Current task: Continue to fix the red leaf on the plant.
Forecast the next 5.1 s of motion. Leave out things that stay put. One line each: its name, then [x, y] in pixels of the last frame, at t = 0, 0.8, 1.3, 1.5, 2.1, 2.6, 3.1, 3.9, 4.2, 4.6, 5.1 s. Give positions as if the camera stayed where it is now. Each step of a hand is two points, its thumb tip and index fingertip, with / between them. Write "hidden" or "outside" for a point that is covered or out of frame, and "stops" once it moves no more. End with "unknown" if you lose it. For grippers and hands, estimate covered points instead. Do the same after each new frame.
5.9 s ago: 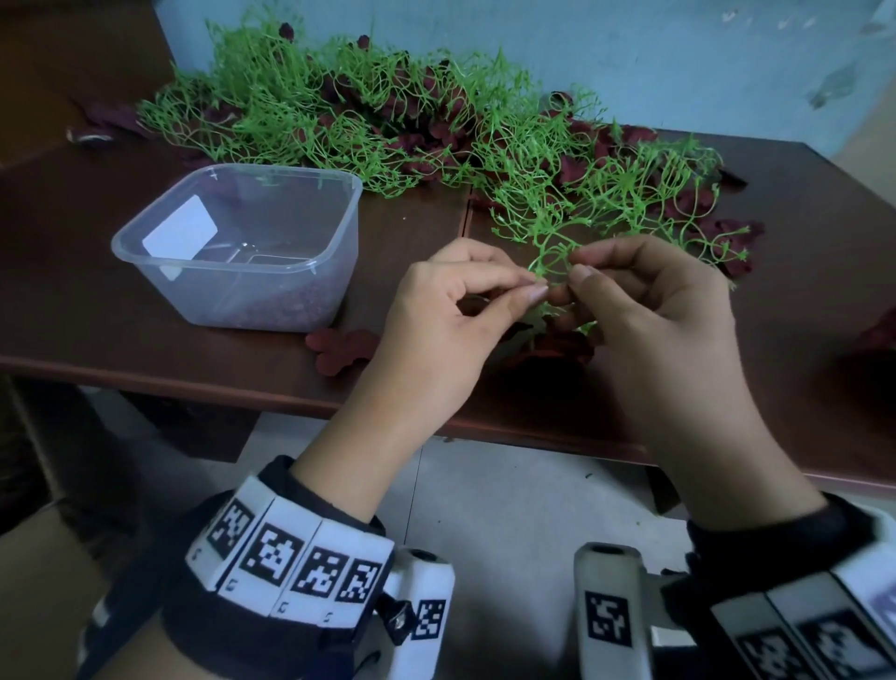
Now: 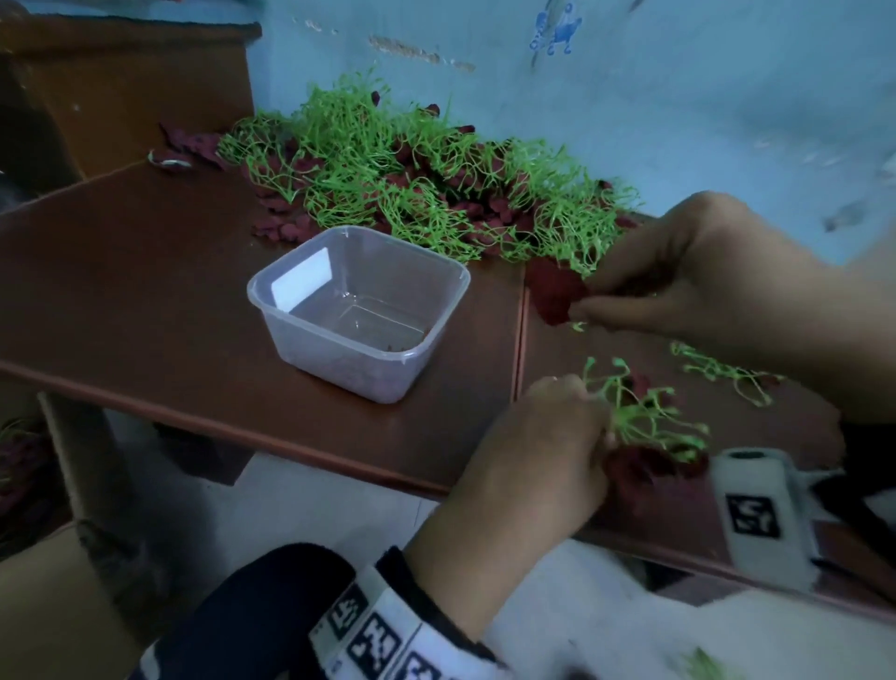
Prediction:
green plastic sprig with red petals: [647, 423] [626, 359] stops
dark red fabric leaf: [554, 290] [636, 404] [611, 381] [596, 414] [584, 396] [589, 401] [604, 399] [607, 410] [611, 412] [616, 409] [623, 414]
left hand: [602, 434]/[602, 446] [619, 401]/[621, 365] [590, 396]/[585, 364] [572, 370]/[588, 382] [581, 404]/[567, 340] [590, 400]/[587, 372] [600, 409]/[601, 384] [598, 413]/[589, 389] [599, 414]/[591, 375] [605, 417]/[602, 381] [608, 417]/[603, 384]
right hand: [572, 313]/[588, 324] [621, 435]/[627, 481] [637, 424]/[623, 411] [642, 413]/[635, 404] [647, 405]/[650, 394] [613, 424]/[620, 412] [615, 419]/[623, 414] [617, 416]/[627, 418] [618, 419]/[626, 425] [622, 418]/[624, 421] [624, 413]/[669, 407]

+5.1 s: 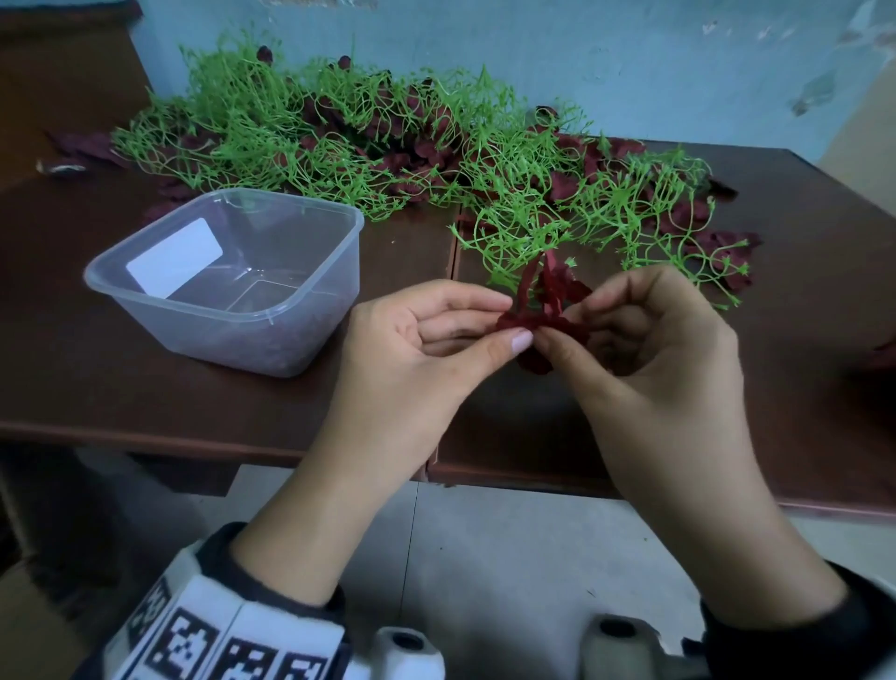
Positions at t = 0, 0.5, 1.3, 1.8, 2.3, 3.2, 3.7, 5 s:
green plastic sprig with red petals: [540, 278] [540, 278] [535, 279] [540, 317] [556, 294] [566, 318] [562, 321] [542, 316]
dark red fabric leaf: [538, 335] [547, 326] [568, 324] [574, 289] [635, 279] [659, 280] [629, 284] [592, 282]
left hand: [523, 343]/[512, 306] [483, 280]/[482, 247] [518, 284]/[517, 283] [530, 304]/[521, 313] [528, 313]/[531, 314] [550, 322]/[542, 335] [543, 316]/[536, 335] [550, 306]/[556, 298]
right hand: [536, 334]/[586, 317] [553, 331]/[559, 330] [578, 321]/[569, 318] [587, 294]/[581, 287] [627, 286]/[610, 287] [640, 287]/[640, 289] [622, 291]/[610, 290] [594, 302]/[575, 298]

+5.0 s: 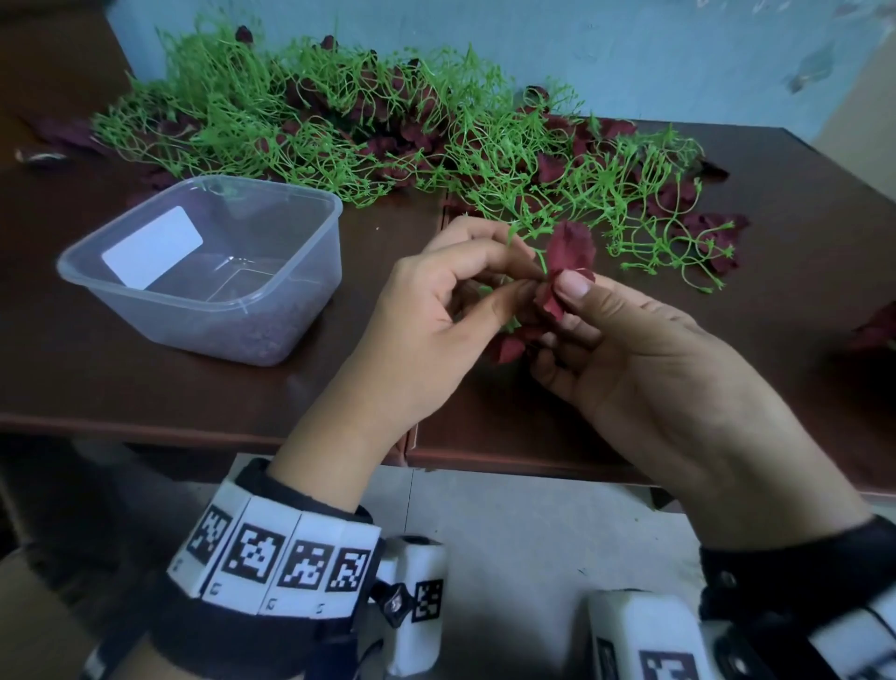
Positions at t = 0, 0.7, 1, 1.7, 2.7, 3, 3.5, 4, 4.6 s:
green plastic sprig with red petals: [518, 301] [519, 305] [522, 307] [518, 311] [519, 317] [522, 320] [523, 323] [527, 328] [522, 335]
dark red fabric leaf: [566, 266] [566, 271] [562, 273] [562, 272] [560, 276] [557, 280] [558, 281] [569, 289] [560, 286]
right hand: [567, 286]/[549, 282] [566, 287]/[553, 291] [561, 292]/[541, 295] [557, 285]/[539, 292] [554, 288]/[534, 295] [557, 291]/[544, 297] [555, 290]/[543, 296] [569, 290]/[562, 308] [559, 298]/[543, 302]

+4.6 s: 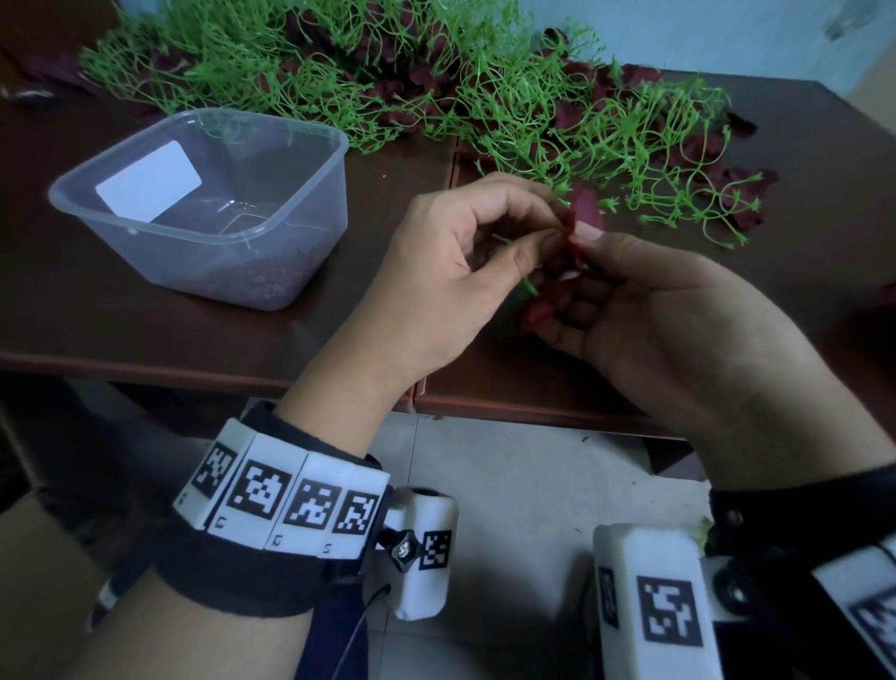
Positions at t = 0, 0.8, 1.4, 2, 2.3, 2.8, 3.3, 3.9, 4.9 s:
green plastic sprig with red petals: [538, 280] [541, 280] [541, 281] [534, 285] [531, 288] [540, 276] [534, 279] [527, 232] [575, 235]
dark red fabric leaf: [582, 224] [585, 226] [586, 224] [565, 229] [570, 237] [575, 219] [572, 230] [617, 206] [638, 200]
left hand: [547, 245]/[555, 232] [546, 247]/[552, 232] [545, 245]/[551, 234] [544, 243]/[551, 236] [546, 246]/[550, 233] [540, 243]/[550, 230] [534, 238]/[547, 219] [511, 191]/[503, 157] [534, 235]/[539, 219]
right hand: [580, 237]/[562, 243] [591, 236]/[582, 248] [593, 232]/[586, 248] [574, 240]/[551, 235] [572, 240]/[545, 241] [578, 230]/[549, 229] [576, 247]/[541, 251] [611, 212]/[602, 214] [651, 199]/[629, 204]

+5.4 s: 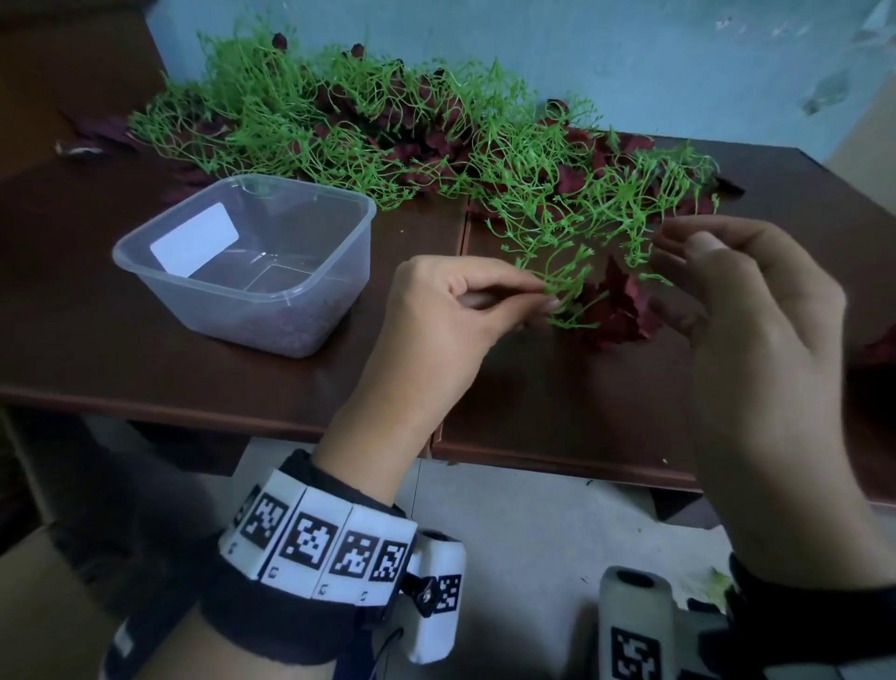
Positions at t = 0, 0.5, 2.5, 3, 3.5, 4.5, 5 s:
green plastic sprig with red petals: [585, 292] [557, 271] hidden hidden [540, 268] stops
right hand: [699, 239]/[663, 230] [604, 277]/[575, 282] unknown

